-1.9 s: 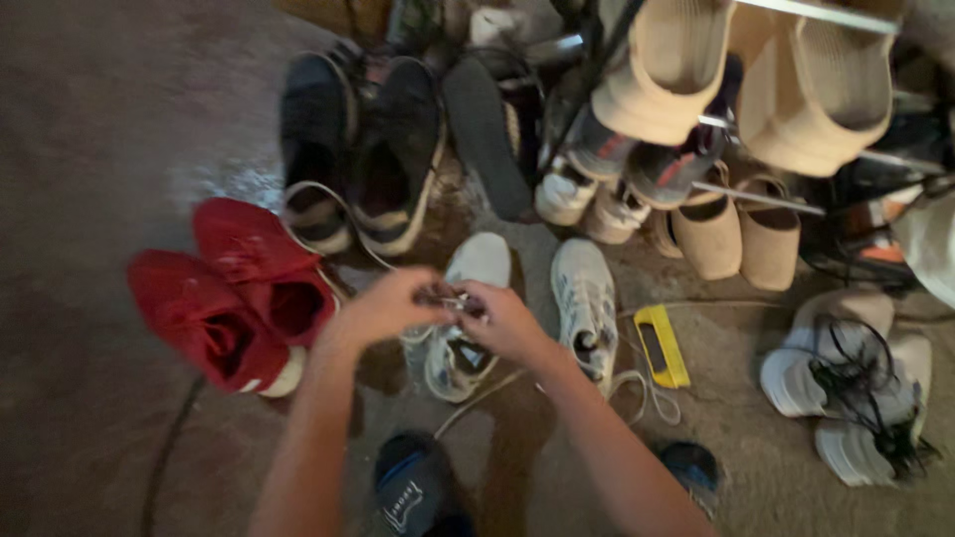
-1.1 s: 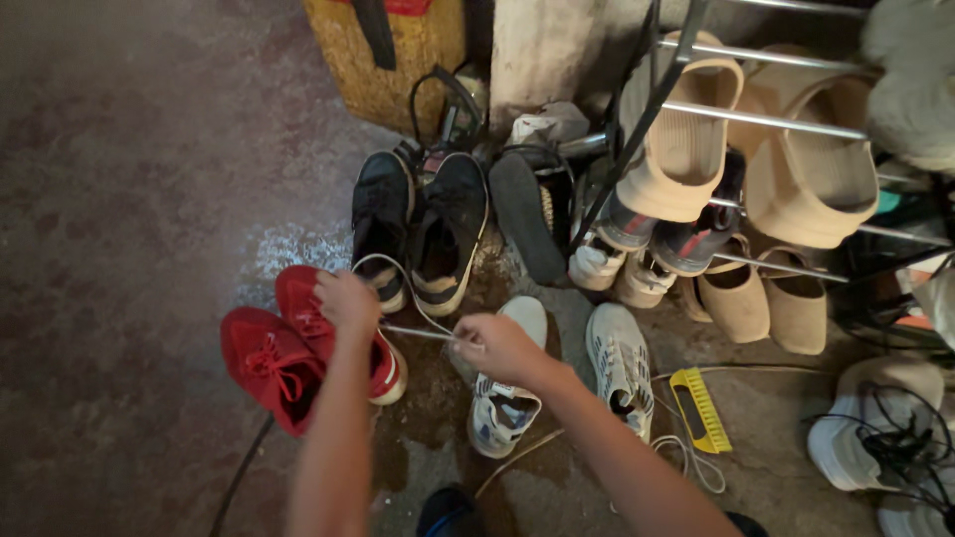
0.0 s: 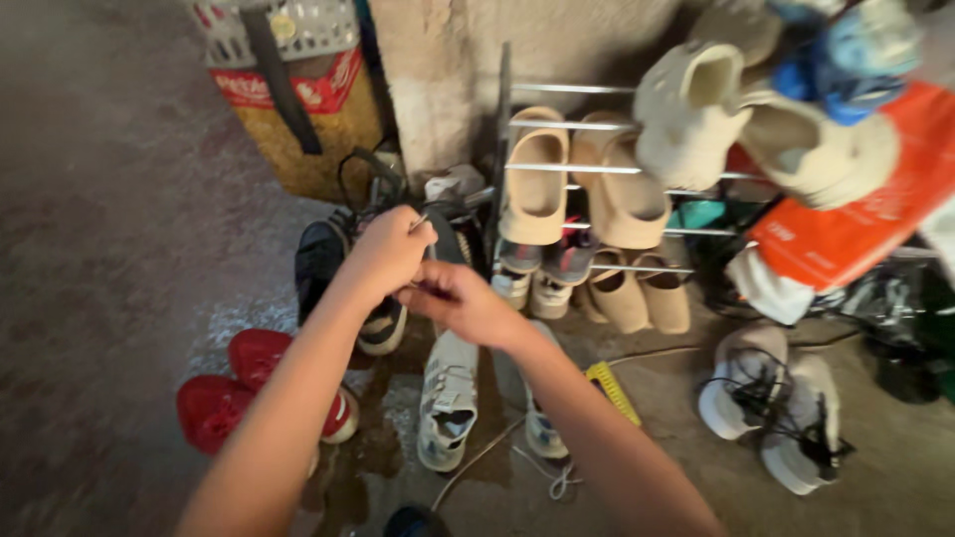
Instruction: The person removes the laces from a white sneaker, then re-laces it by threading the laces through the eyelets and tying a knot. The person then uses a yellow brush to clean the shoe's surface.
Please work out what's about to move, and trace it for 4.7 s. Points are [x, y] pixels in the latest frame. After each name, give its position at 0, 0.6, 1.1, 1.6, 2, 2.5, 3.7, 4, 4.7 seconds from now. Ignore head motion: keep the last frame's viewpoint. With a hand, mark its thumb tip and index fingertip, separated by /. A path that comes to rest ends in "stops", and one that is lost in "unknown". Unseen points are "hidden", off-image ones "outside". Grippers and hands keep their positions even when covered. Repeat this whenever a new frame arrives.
white shoelace: [422, 268] [491, 277] [507, 254] [502, 244] [458, 327] [410, 353] [399, 355] [397, 354] [492, 376]
left hand: [433, 224]/[420, 233] [487, 198]/[504, 183] [520, 174]/[508, 156] [517, 151]/[511, 141] [412, 303]/[397, 293] [454, 368]/[460, 362] [452, 385]/[466, 361] [452, 387]/[463, 364] [448, 284]/[447, 284]
right hand: [405, 301]/[393, 291] [553, 205]/[536, 216] [532, 183]/[523, 181] [532, 157]/[519, 171] [498, 324]/[511, 302] [474, 379]/[487, 372] [478, 381]/[482, 379] [478, 384]/[483, 381] [494, 302]/[484, 291]

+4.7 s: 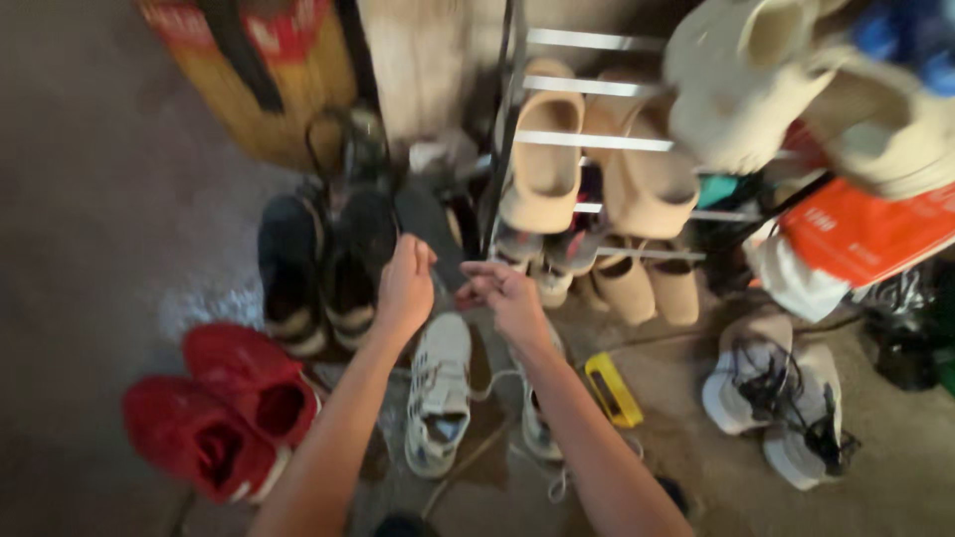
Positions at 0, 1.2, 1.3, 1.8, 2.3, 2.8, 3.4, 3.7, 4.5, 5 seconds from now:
white shoelace: [475, 358] [426, 273] [409, 303] [448, 299] [484, 330] [474, 355] [439, 326] [437, 339] [461, 321] [441, 321]
left hand: [427, 258]/[426, 258] [351, 95]/[355, 102] [322, 134]/[322, 139] [463, 238]/[453, 238] [467, 307]/[462, 309] [425, 396]/[417, 393] [330, 273]/[336, 272] [258, 271]/[249, 275] [455, 356]/[429, 337] [455, 396]/[438, 371]
right hand: [478, 279]/[467, 267] [590, 162]/[586, 167] [580, 220]/[587, 212] [448, 326]/[430, 326] [538, 308]/[537, 300] [508, 359]/[504, 348] [485, 359]/[490, 347] [499, 322]/[507, 318] [474, 336]/[472, 334] [457, 348]/[457, 347]

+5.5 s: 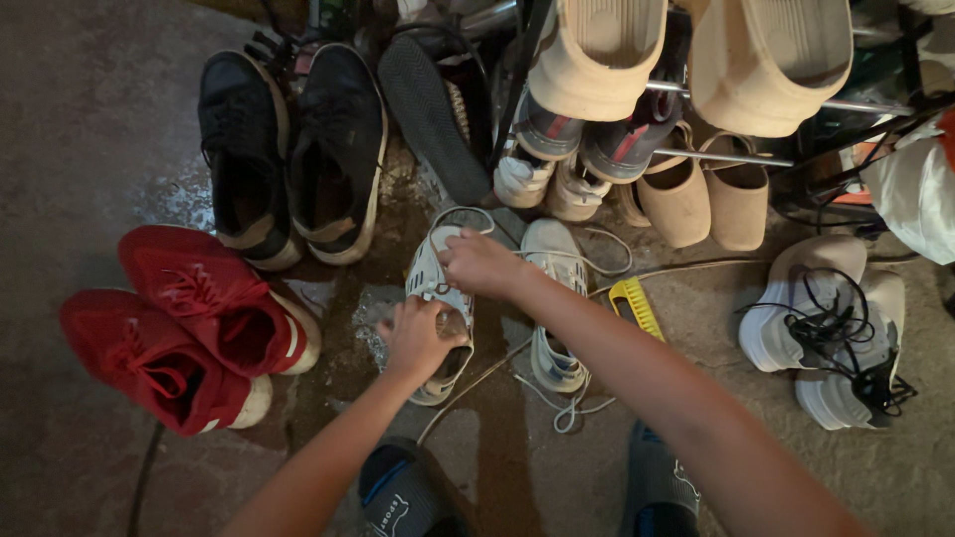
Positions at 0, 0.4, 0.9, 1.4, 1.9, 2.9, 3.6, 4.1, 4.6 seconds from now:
white shoelace: [445, 257] [445, 260] [444, 263] [443, 271] [450, 312] [462, 286] [425, 291] [397, 271] [410, 280]
left hand: [466, 343]/[449, 314] [467, 308]/[458, 305] [463, 311]/[452, 309] [456, 325]/[447, 323] [375, 376]/[371, 386] [457, 337]/[455, 330] [402, 327]/[387, 311] [367, 267]/[377, 277] [385, 277]/[402, 279]
right hand: [457, 286]/[459, 282] [459, 295]/[465, 288] [465, 296]/[464, 294] [470, 319]/[470, 281] [454, 316]/[484, 311] [463, 296]/[470, 302] [444, 264]/[470, 268] [437, 246]/[451, 270] [428, 230]/[413, 241]

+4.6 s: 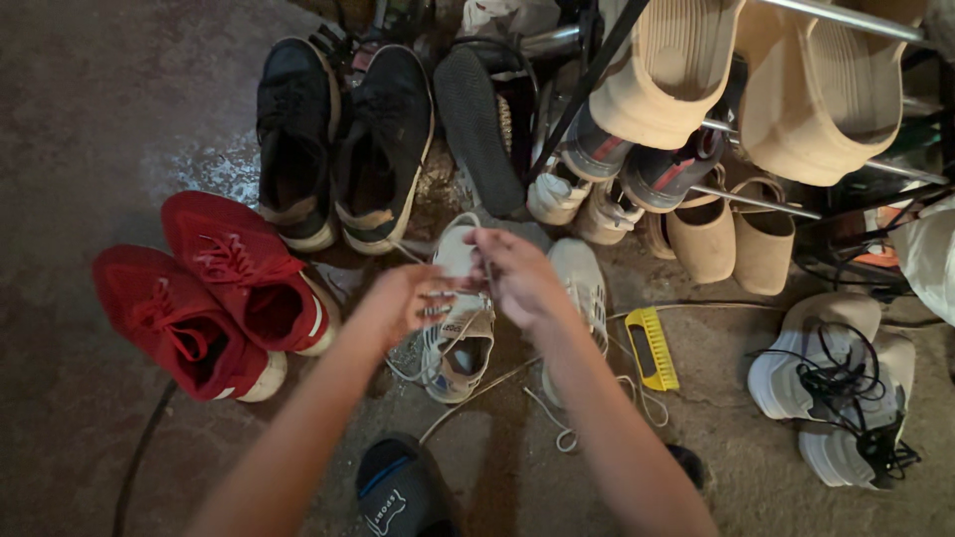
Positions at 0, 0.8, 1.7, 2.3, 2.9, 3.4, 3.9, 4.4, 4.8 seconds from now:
white sneaker with dark stripes: [458, 313] [458, 313] [463, 310] [463, 309] [462, 310] [463, 307] [467, 304] [492, 283] [494, 282]
white shoelace: [455, 276] [440, 270] [426, 266] [426, 264] [427, 269] [432, 265] [451, 269] [434, 311] [435, 289]
left hand: [430, 270]/[444, 275] [448, 269]/[424, 251] [448, 317]/[425, 307] [447, 314]/[424, 300] [449, 305]/[439, 305] [444, 301]/[438, 295] [434, 297]/[435, 299] [395, 377]/[389, 370] [476, 273]/[469, 261]
right hand: [484, 229]/[466, 239] [447, 271]/[437, 253] [459, 280]/[458, 277] [459, 293]/[454, 286] [449, 294]/[446, 284] [446, 291]/[446, 282] [482, 306]/[498, 285] [523, 282]/[536, 264] [522, 281]/[536, 265]

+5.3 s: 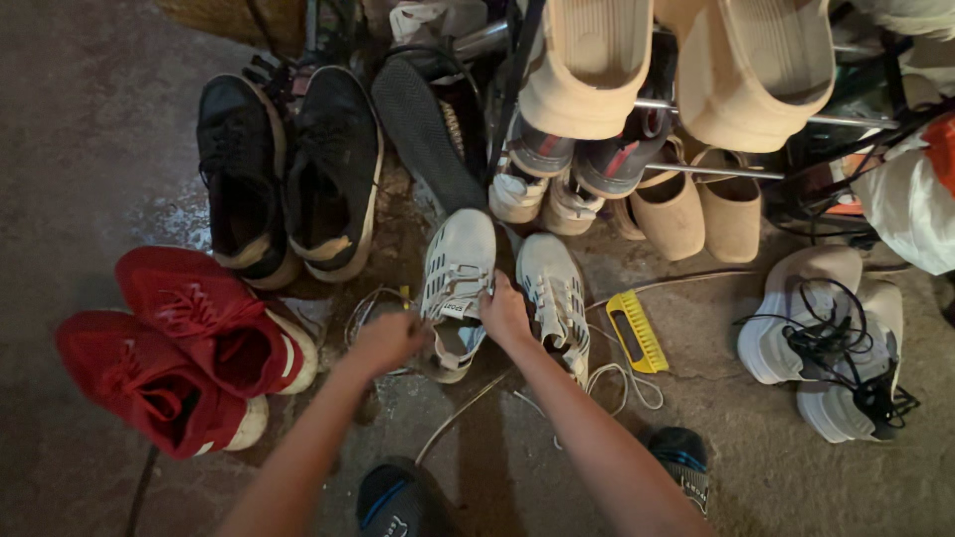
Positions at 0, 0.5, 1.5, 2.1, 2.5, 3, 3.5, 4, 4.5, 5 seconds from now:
white shoelace: [421, 313] [423, 307] [451, 295] [464, 285] [463, 256] [472, 273] [472, 259] [467, 258] [450, 260] [447, 263]
left hand: [428, 333]/[413, 332] [425, 310]/[409, 311] [442, 285]/[431, 277] [438, 295]/[442, 301] [420, 286]/[421, 310] [430, 280]/[441, 283] [462, 259]/[480, 251] [456, 276]/[460, 264] [434, 303]/[432, 299] [445, 295]/[437, 289]
right hand: [483, 291]/[497, 270] [484, 292]/[505, 265] [490, 302]/[487, 293] [490, 285]/[494, 276] [512, 249]/[514, 242] [505, 279]/[524, 265] [465, 280]/[461, 278] [467, 282]/[463, 280] [451, 272]/[459, 271] [453, 270]/[459, 269]

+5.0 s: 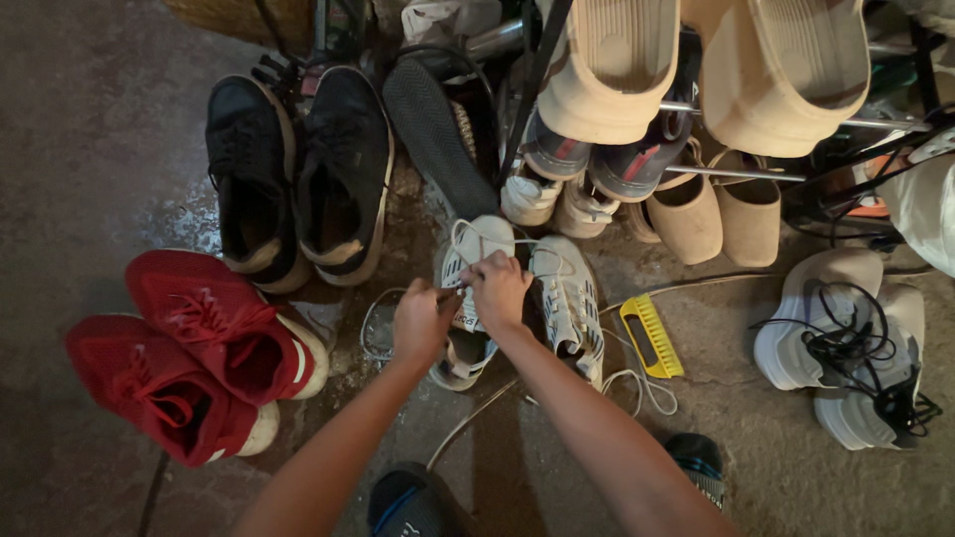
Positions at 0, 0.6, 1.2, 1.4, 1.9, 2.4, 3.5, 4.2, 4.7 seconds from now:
white shoelace: [460, 268] [456, 270] [455, 278] [451, 286] [429, 299] [406, 325] [435, 303] [437, 306] [472, 305]
left hand: [459, 302]/[449, 295] [452, 314]/[449, 308] [454, 306]/[446, 306] [450, 305]/[446, 303] [400, 304]/[402, 299] [355, 358]/[348, 342] [430, 310]/[432, 305] [435, 314]/[421, 299] [496, 292]/[497, 291]
right hand: [465, 275]/[471, 274] [457, 289]/[477, 275] [454, 293]/[467, 291] [453, 295]/[467, 291] [472, 319]/[499, 273] [479, 320]/[519, 285] [483, 315]/[517, 284] [481, 317]/[513, 283] [479, 339]/[473, 295]

